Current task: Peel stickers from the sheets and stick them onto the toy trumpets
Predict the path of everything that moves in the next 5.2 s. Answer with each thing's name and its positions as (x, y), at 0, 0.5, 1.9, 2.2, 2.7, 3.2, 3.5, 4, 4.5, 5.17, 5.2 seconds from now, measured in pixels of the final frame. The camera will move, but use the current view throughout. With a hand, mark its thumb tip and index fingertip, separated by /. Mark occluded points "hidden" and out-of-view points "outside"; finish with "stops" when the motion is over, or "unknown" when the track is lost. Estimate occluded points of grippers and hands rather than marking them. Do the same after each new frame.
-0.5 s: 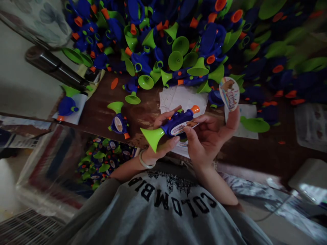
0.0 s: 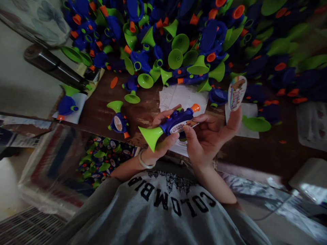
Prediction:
blue and green toy trumpet: (175, 123) (176, 123) (156, 125) (157, 124) (161, 121) (166, 122) (151, 123) (125, 121) stops
white sticker sheet: (180, 145) (180, 145) (180, 145) (180, 145) (180, 145) (180, 145) (180, 145) (180, 145) (176, 130) (182, 135) (182, 135)
oval cartoon sticker: hidden (254, 88) (169, 109) (171, 128) (171, 127) (172, 126) (158, 123) (140, 123) (128, 123) stops

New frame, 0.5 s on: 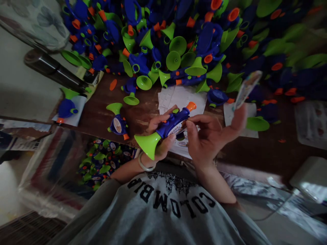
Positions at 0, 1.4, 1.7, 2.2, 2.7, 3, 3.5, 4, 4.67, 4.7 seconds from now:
blue and green toy trumpet: (172, 124) (153, 126) (154, 125) (157, 123) (162, 123) (148, 124) (125, 123) stops
white sticker sheet: (180, 142) (180, 142) (180, 142) (180, 142) (180, 142) (180, 142) (180, 142) (174, 130) (180, 136) (180, 136)
oval cartoon sticker: (248, 88) (167, 111) (169, 129) (169, 128) (170, 127) (157, 124) (139, 124) (127, 125) stops
left hand: (176, 136)/(169, 117) (171, 140)/(163, 111) (165, 141)/(162, 109) (167, 139)/(163, 113) (169, 138)/(167, 119) (154, 134)/(153, 121) (145, 136)/(140, 122) (182, 125)/(186, 112) stops
right hand: (187, 123)/(239, 104) (168, 156)/(181, 132) (181, 125)/(187, 121) (177, 125)/(185, 121) (177, 123)/(180, 120) (187, 115)/(206, 96) (186, 130)/(195, 114) (186, 127)/(191, 112) (184, 129)/(183, 125) (184, 129)/(183, 126)

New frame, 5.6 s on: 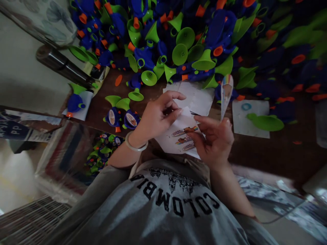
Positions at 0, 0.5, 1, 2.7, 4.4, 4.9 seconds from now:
blue and green toy trumpet: (135, 82) (135, 82) (135, 82) (177, 116) hidden hidden
white sticker sheet: (179, 133) (187, 124) (196, 123) (192, 128) stops
oval cartoon sticker: (226, 94) (205, 129) (239, 134) (250, 77) hidden hidden
oval cartoon sticker: (185, 131) (188, 133) (191, 136) (197, 121) (191, 125) hidden
left hand: (184, 112)/(185, 101) (185, 115)/(190, 106) (191, 105)/(194, 98) (179, 128)/(178, 108) unknown
right hand: (190, 132)/(205, 115) (193, 138)/(188, 136) (187, 141)/(211, 128) (205, 121)/(257, 95) (197, 121)/(263, 104) (207, 114)/(293, 88)

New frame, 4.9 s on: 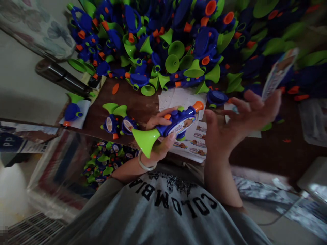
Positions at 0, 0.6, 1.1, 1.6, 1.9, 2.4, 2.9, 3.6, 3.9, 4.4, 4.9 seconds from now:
blue and green toy trumpet: hidden (180, 121) (179, 121) (180, 122) (181, 122) (162, 120) (123, 116) (126, 110) stops
white sticker sheet: (192, 129) (192, 129) (192, 129) (192, 129) (192, 129) (192, 129) (178, 116) (176, 131) (183, 126) (191, 122) (187, 125)
oval cartoon sticker: (279, 72) (189, 109) (182, 126) (183, 127) (183, 128) (165, 124) (124, 113) stops
oval cartoon sticker: hidden hidden hidden hidden hidden hidden hidden hidden hidden (214, 122) (218, 107)
right hand: (198, 118)/(266, 93) (175, 145)/(205, 119) (191, 121)/(197, 119) (189, 123)/(195, 121) (191, 122)/(195, 120) (192, 115)/(217, 90) (186, 120)/(190, 103) (189, 130)/(191, 119) (198, 129)/(194, 125) (209, 138)/(204, 141) (205, 139)/(227, 118)

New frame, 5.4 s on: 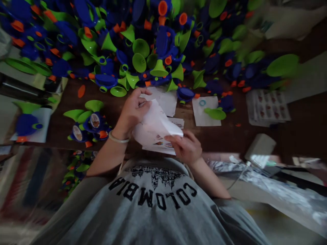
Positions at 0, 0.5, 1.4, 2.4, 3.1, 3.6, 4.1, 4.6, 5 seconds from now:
blue and green toy trumpet: (107, 82) (107, 82) (102, 82) (145, 117) (142, 116) (140, 117) (143, 117) (141, 116) (145, 120)
white sticker sheet: (156, 124) (150, 144) stops
oval cartoon sticker: (176, 122) (187, 114) (178, 90) (172, 80) (177, 78) (189, 73) (175, 71) (146, 107) (149, 128)
oval cartoon sticker: (166, 137) (164, 138) (160, 104) (152, 124) (150, 122) (148, 122) (148, 121) hidden hidden
left hand: (149, 103)/(150, 95) (152, 99)/(155, 92) (122, 81)/(111, 82) (151, 134)/(145, 116) (149, 130)/(144, 117) (149, 132)/(141, 122) (142, 121)/(146, 112) (153, 135)/(139, 103) (147, 138)/(143, 105)
right hand: (175, 139)/(164, 136) (166, 143)/(192, 131) (166, 130)/(197, 102) (162, 119)/(197, 89) (160, 117)/(195, 94) (157, 118)/(197, 94) (162, 114)/(201, 76) (150, 149)/(164, 120) (160, 118)/(165, 115)

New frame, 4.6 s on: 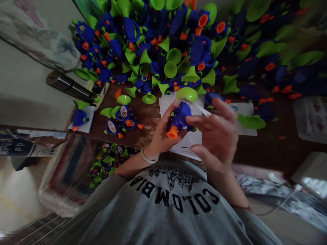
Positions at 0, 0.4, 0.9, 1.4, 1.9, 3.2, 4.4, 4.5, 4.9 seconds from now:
blue and green toy trumpet: (181, 116) (188, 119) (188, 120) (189, 118) (186, 118) (142, 123) stops
white sticker sheet: (186, 143) (186, 143) (186, 143) (186, 143) (186, 143) (185, 107) stops
white sticker sheet: hidden hidden hidden hidden hidden (191, 137) (190, 142) (190, 140) (183, 125)
oval cartoon sticker: (197, 107) (192, 127) (190, 125) (190, 124) (187, 123) (145, 123) stops
left hand: (186, 136)/(177, 105) (183, 137)/(182, 107) (184, 140)/(183, 109) (187, 133)/(185, 109) (187, 134)/(184, 111) (178, 156)/(184, 139) (168, 120)/(178, 125) (173, 125)/(179, 119) (172, 130)/(172, 120)
right hand: (188, 148)/(211, 120) (198, 120)/(202, 118) (199, 118)/(201, 116) (197, 118)/(200, 115) (192, 116)/(195, 111) (203, 103)/(206, 96) (209, 146)/(198, 150) (204, 143)/(197, 148) (195, 134)/(198, 120)

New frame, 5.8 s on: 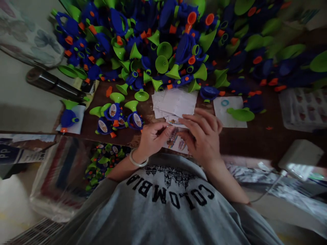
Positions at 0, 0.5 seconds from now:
left hand: (175, 126)/(173, 131) (165, 115)/(167, 119)
right hand: (181, 129)/(177, 121) (183, 153)/(177, 154)

